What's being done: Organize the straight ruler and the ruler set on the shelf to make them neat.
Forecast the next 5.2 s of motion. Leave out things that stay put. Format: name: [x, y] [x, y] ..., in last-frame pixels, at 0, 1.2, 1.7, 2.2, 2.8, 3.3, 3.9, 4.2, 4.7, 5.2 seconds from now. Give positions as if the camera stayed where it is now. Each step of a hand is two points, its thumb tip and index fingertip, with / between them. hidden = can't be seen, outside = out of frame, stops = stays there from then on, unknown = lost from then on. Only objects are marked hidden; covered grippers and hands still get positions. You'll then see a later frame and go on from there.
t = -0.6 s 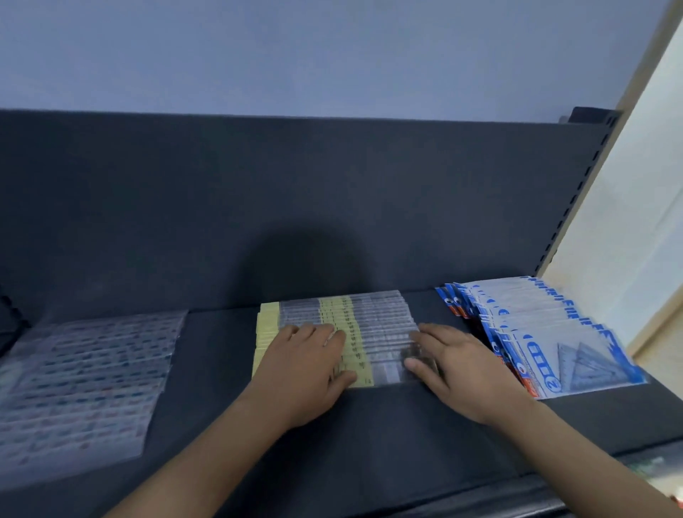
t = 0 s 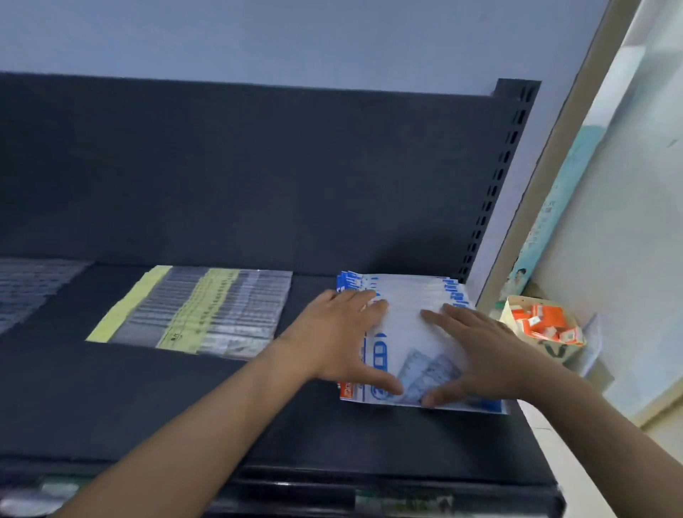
stack of blue and white ruler set packets: [414, 342] [417, 295] [417, 306] [425, 305] [419, 322] [418, 320] [425, 324] [419, 320] [415, 319] [416, 301]
left hand: [402, 390]/[388, 305] [409, 309]/[352, 261] [402, 331]/[361, 253] [383, 335]/[349, 227] [371, 347]/[363, 295] [357, 344]/[359, 286] [384, 348]/[385, 297] [365, 343]/[357, 307] [379, 335]/[352, 265] [389, 329]/[368, 275]
right hand: [421, 402]/[421, 306] [427, 304]/[449, 273] [441, 340]/[439, 304] [441, 350]/[458, 293] [442, 346]/[435, 308] [440, 357]/[439, 302] [438, 359]/[439, 296] [436, 349]/[445, 295] [426, 337]/[437, 296] [431, 323]/[436, 270]

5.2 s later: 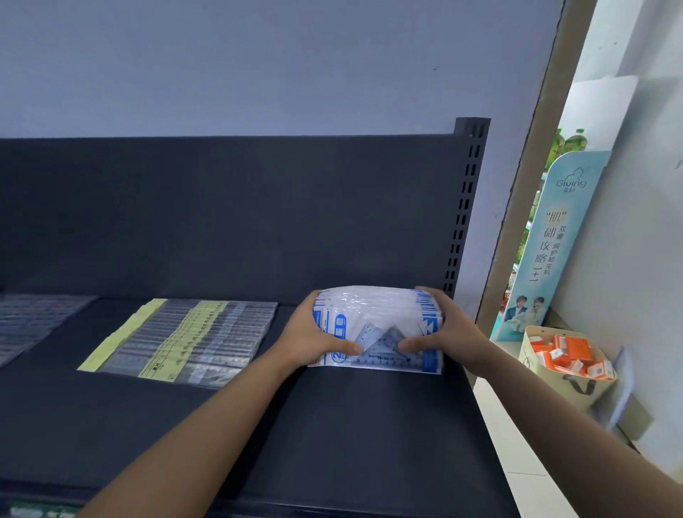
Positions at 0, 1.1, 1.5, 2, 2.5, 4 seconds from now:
stack of blue and white ruler set packets: [378, 328] [376, 353] [377, 367] [376, 360] [373, 367] [370, 387]
left hand: [359, 357]/[342, 303] [356, 311]/[342, 316] [356, 323]/[345, 331] [357, 309]/[343, 316] [362, 330]/[356, 304] [352, 417]/[330, 342]
right hand: [401, 350]/[409, 297] [369, 323]/[374, 301] [369, 336]/[374, 314] [365, 333]/[370, 310] [370, 338]/[374, 308] [371, 381]/[379, 341]

